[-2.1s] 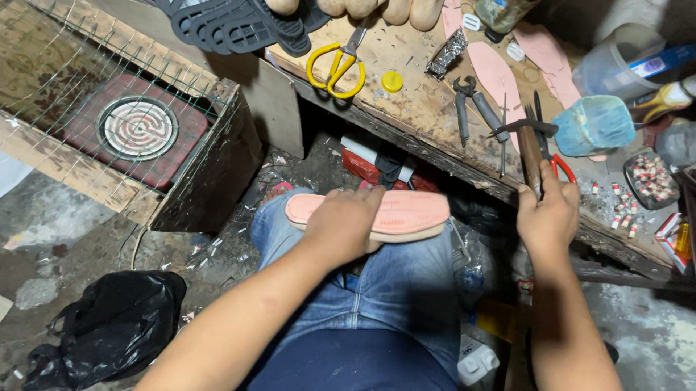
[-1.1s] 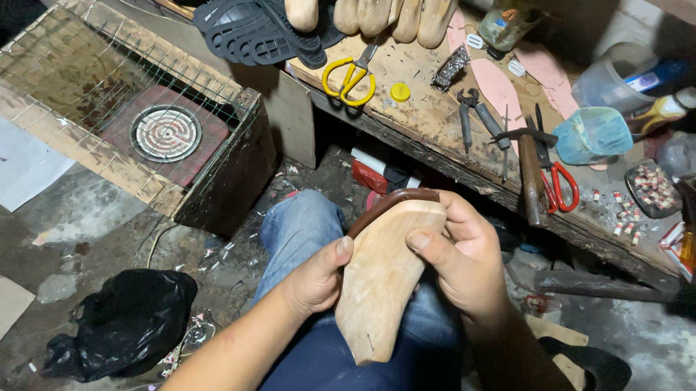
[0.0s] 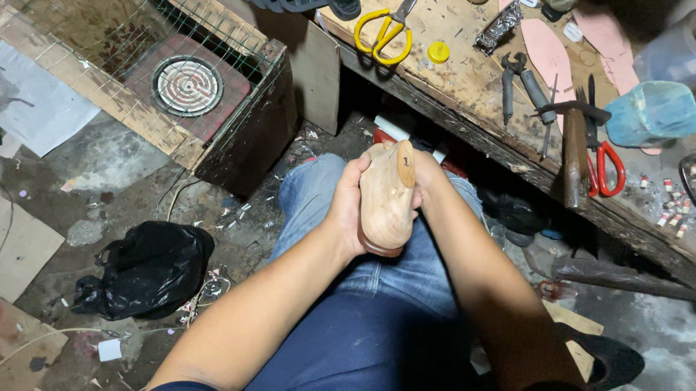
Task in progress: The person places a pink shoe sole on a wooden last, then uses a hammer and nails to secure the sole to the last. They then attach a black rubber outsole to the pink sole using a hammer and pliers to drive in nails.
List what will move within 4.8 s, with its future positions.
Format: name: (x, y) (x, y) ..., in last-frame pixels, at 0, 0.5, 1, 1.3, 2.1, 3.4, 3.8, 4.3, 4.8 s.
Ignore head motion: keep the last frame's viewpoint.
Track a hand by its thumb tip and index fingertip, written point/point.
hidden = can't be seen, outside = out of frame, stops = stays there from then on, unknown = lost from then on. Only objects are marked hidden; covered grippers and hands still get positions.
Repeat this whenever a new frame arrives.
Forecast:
wooden shoe last with pink sole: (387, 198) (391, 205) (373, 153) (292, 164) (263, 175) (264, 186) (265, 183) (267, 182) (367, 216)
wooden-handled hammer: (574, 148) (574, 148) (574, 148) (574, 148) (589, 137) (393, 207) (412, 196) hidden hidden
left hand: (365, 152)/(410, 163) (374, 157)/(418, 172) (392, 196)/(349, 108) (323, 174)/(282, 131) (193, 168)/(195, 156) (204, 192)/(196, 170) (195, 182)/(197, 171) (178, 167)/(206, 146) (300, 127)/(331, 100)
right hand: (381, 135)/(368, 148) (400, 127)/(380, 135) (365, 154)/(391, 134) (329, 209)/(329, 158) (577, 158)/(591, 149) (392, 224)/(385, 216) (401, 217)/(397, 208) (474, 323)/(471, 305) (436, 247)/(371, 247)

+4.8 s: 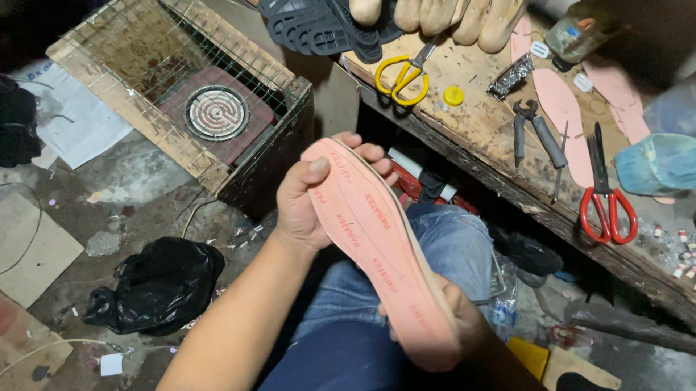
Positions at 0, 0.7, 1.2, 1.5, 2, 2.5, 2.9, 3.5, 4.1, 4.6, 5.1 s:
wooden shoe last with pink sole: (381, 250) (382, 247) (375, 245) (356, 220) (339, 234) (341, 230) (333, 230) (311, 227) (351, 260) (348, 266) (347, 268)
left hand: (324, 166)/(354, 142) (380, 234)/(387, 181) (362, 209)/(369, 174) (315, 149)/(337, 153) (323, 172)/(350, 181) (324, 180)/(350, 183) (312, 181)/(342, 181) (295, 180)/(318, 154) (352, 222)/(354, 199) (339, 215)/(353, 214) (340, 218)/(354, 217)
right hand: (447, 285)/(382, 279) (392, 311)/(421, 257) (392, 314)/(414, 249) (414, 310)/(409, 243) (378, 298)/(383, 233) (342, 285)/(371, 225) (326, 274)/(355, 213) (369, 267)/(374, 212) (382, 228)/(384, 199) (382, 241)/(394, 224) (379, 242)/(395, 202)

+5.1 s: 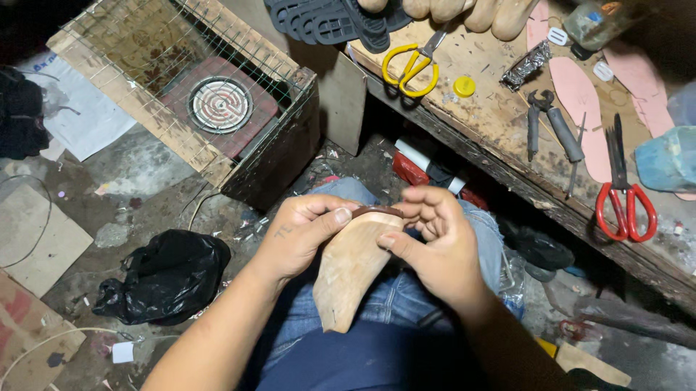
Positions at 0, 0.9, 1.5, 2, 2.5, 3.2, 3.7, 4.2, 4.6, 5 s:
wooden shoe last with pink sole: (352, 266) (400, 226) (406, 229) stops
wooden-handled hammer: (469, 352) (469, 352) (469, 352) (469, 352) (469, 352) (469, 352) (469, 352) (469, 352) (473, 357) (505, 328)
left hand: (346, 215)/(360, 213) (415, 257)/(440, 213) (443, 273)/(455, 249) (446, 271)/(457, 247) (446, 268)/(458, 242) (455, 258)/(458, 244) (453, 254)/(457, 241) (460, 253)/(460, 244) stops
right hand: (386, 240)/(403, 198) (460, 268)/(469, 250) (469, 275)/(475, 254) (495, 119)/(497, 112) (485, 100)/(492, 99) (474, 252)/(475, 246) (469, 252)/(469, 247) (473, 264)/(467, 245) (463, 328)/(486, 312) (485, 348)/(497, 339)

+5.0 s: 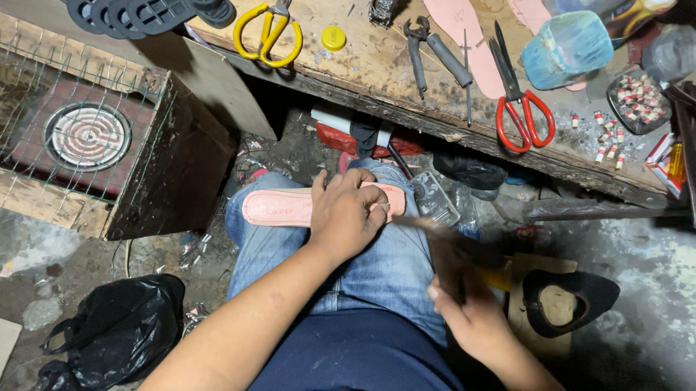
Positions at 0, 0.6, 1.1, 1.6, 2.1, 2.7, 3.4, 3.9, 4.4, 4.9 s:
wooden shoe last with pink sole: (323, 206) (323, 207) (324, 207) (324, 206) (324, 206) (324, 192) (329, 234) (346, 217) (272, 213) outside
wooden-handled hammer: (448, 266) (433, 246) (431, 244) (423, 245) (434, 253) (518, 146) (532, 131) stops
left hand: (380, 209)/(380, 208) (381, 210)/(379, 209) (379, 234)/(377, 204) (380, 233)/(379, 187) (378, 229)/(377, 184) (362, 213)/(374, 177) (315, 216)/(327, 176) (301, 283)/(305, 215) (200, 299)/(243, 253) (11, 300)/(38, 293)
right hand: (433, 292)/(444, 279) (423, 273)/(432, 255) (419, 267)/(428, 251) (417, 268)/(425, 252) (416, 267)/(426, 254) (503, 180)/(533, 156) (471, 163)/(489, 133) (381, 182)/(382, 154) (337, 194)/(327, 158) (375, 191)/(379, 176)

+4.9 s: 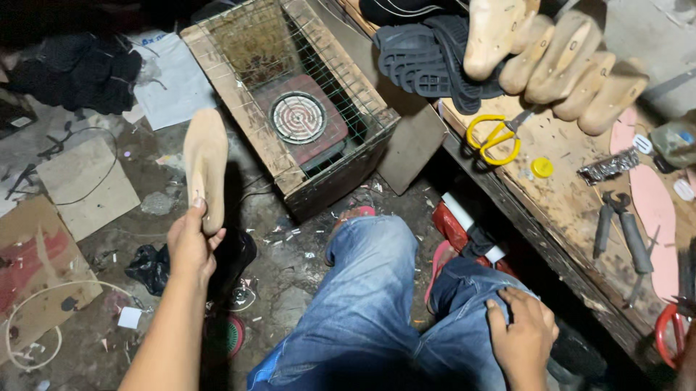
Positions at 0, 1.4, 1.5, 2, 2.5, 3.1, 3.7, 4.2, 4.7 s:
wooden shoe last with pink sole: (206, 168) (276, 137) (276, 138) (290, 119) (299, 108) (292, 118) (283, 140) (341, 208) (416, 297)
black leather shoe upper: outside outside outside outside outside outside outside outside (630, 366)
left hand: (198, 199)/(208, 204) (262, 162)/(268, 169) (262, 164)/(268, 171) (276, 143)/(277, 141) (294, 127)/(289, 125) (269, 148)/(265, 148) (262, 170)/(259, 169) (238, 215)/(241, 211) (356, 286)/(370, 267)
right hand: (490, 304)/(502, 294) (491, 304)/(501, 295) (490, 304)/(500, 296) (495, 308)/(504, 299) (489, 306)/(501, 298) (533, 336)/(543, 331) outside outside outside/(587, 381)

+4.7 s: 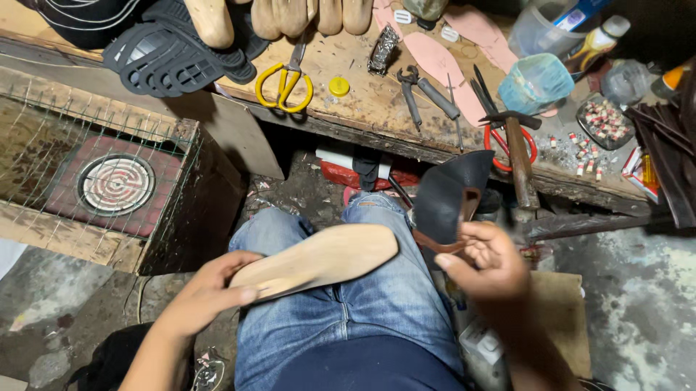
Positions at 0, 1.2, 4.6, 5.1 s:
wooden shoe last with pink sole: (315, 261) (306, 249) stops
black leather shoe upper: (451, 199) (259, 255) (46, 181) (34, 171)
left hand: (253, 295)/(265, 267) (202, 280)/(216, 259) (57, 220)/(79, 208) (72, 203)/(59, 201)
right hand: (443, 260)/(456, 226) (370, 212)/(362, 202) unknown

